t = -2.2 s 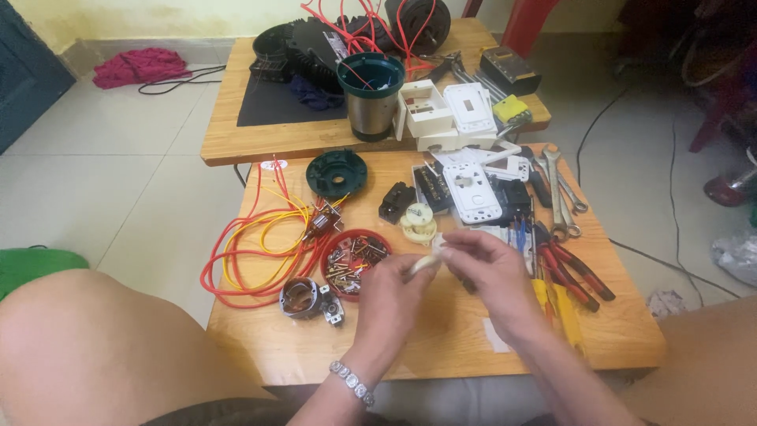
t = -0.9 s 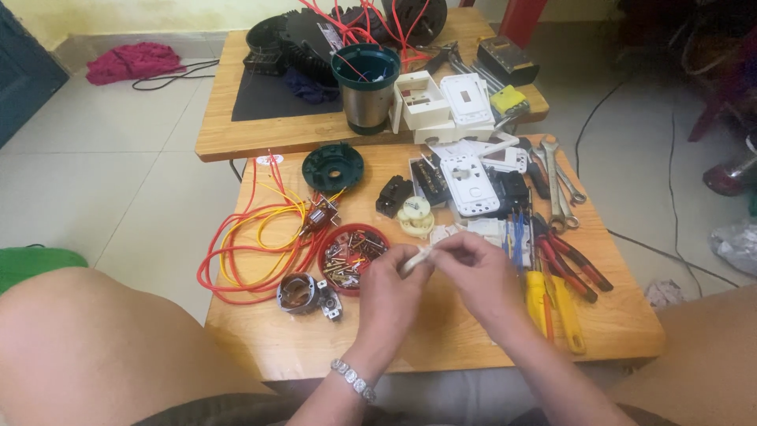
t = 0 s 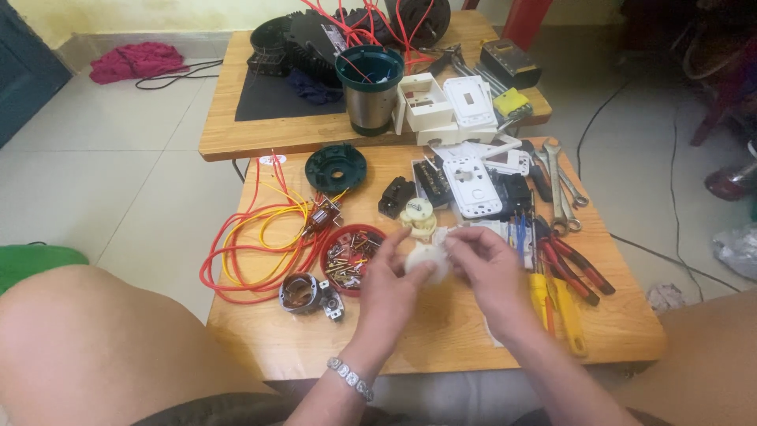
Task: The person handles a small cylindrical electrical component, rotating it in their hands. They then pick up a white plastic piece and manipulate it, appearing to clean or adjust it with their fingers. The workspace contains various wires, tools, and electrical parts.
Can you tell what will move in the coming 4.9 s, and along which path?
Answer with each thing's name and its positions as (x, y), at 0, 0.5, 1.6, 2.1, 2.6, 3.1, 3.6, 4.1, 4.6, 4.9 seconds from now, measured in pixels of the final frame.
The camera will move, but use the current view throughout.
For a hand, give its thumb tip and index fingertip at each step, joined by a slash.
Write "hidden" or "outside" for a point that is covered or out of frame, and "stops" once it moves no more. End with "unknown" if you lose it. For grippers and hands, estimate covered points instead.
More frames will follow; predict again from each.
white round plastic disc with center hole: (426, 263) (430, 261) (432, 272) (433, 277) (425, 277) (422, 261) (435, 260) (431, 259) (438, 266) (429, 262)
left hand: (435, 266)/(409, 228) (425, 252)/(419, 244) (414, 255)/(427, 253) (415, 253)/(435, 257) (409, 249)/(434, 258) (398, 247)/(423, 255) (415, 251)/(430, 245) (413, 247)/(429, 251) (423, 251)/(441, 259) (411, 250)/(427, 255)
right hand: (445, 242)/(445, 235) (446, 245)/(441, 238) (431, 253)/(432, 256) (428, 253)/(429, 255) (423, 263)/(424, 265) (418, 269)/(421, 271) (448, 248)/(447, 246) (442, 256)/(440, 248) (443, 257)/(438, 248) (449, 261)/(437, 251)

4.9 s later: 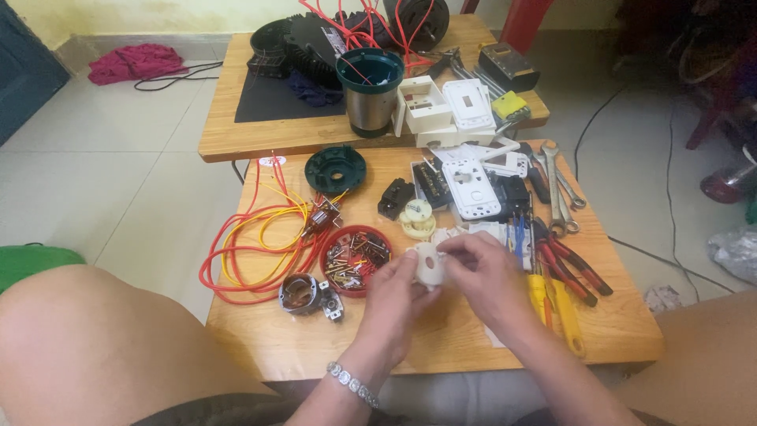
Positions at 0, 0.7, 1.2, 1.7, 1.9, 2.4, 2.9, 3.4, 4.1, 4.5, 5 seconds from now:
white round plastic disc with center hole: (429, 263) (433, 269) (431, 277) (424, 274) (425, 264) (427, 263) (436, 272) (418, 256) (411, 276) (424, 275) (414, 267)
left hand: (411, 252)/(428, 257) (416, 256)/(433, 260) (419, 258)/(434, 265) (409, 253)/(423, 279) (408, 251)/(424, 258) (408, 250)/(423, 254) (417, 247)/(443, 260) (410, 252)/(421, 250) (401, 241)/(415, 250) (399, 244)/(431, 249) (401, 238)/(425, 249)
right hand: (449, 262)/(438, 252) (439, 257)/(437, 255) (430, 262)/(426, 258) (421, 268)/(419, 265) (431, 261)/(428, 261) (449, 255)/(446, 246) (436, 255)/(430, 249) (445, 252)/(441, 247) (417, 275)/(409, 268) (422, 268)/(416, 259) (422, 272)/(416, 265)

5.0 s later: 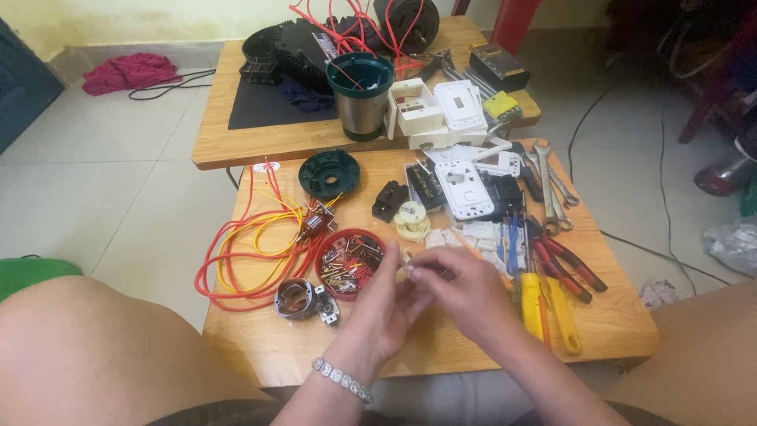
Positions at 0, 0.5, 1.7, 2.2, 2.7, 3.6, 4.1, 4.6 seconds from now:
white round plastic disc with center hole: (408, 269) (443, 265) (412, 260) (412, 260) (410, 260) (420, 262) (294, 242) (313, 261)
left hand: (394, 240)/(419, 251) (441, 256)/(453, 248) (405, 258)/(408, 234) (404, 251)/(410, 238) (397, 250)/(405, 234) (440, 288)/(419, 237) (320, 250)/(280, 224) (331, 272)/(296, 259)
right hand: (417, 274)/(410, 267) (434, 249)/(431, 240) (422, 265)/(422, 265) (402, 253)/(401, 245) (400, 250)/(405, 246) (424, 263)/(423, 262) (445, 249)/(449, 253) (443, 252)/(448, 256)

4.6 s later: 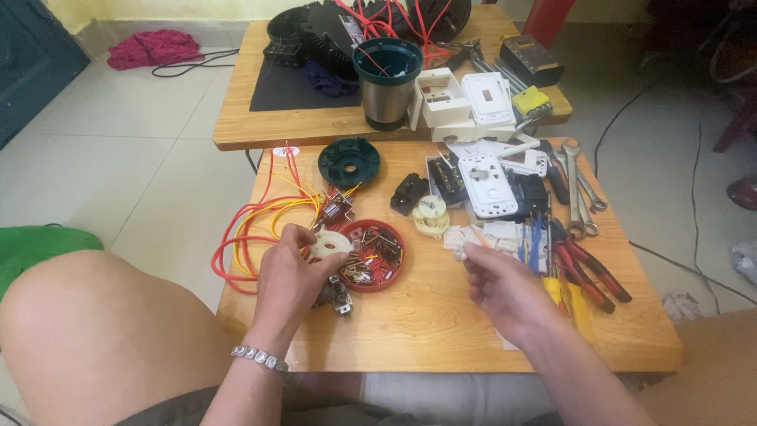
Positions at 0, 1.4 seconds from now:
white round plastic disc with center hole: (329, 248) (356, 253)
left hand: (347, 261)/(312, 246) (337, 218)/(321, 204)
right hand: (463, 249)/(467, 253) (453, 240)/(454, 242)

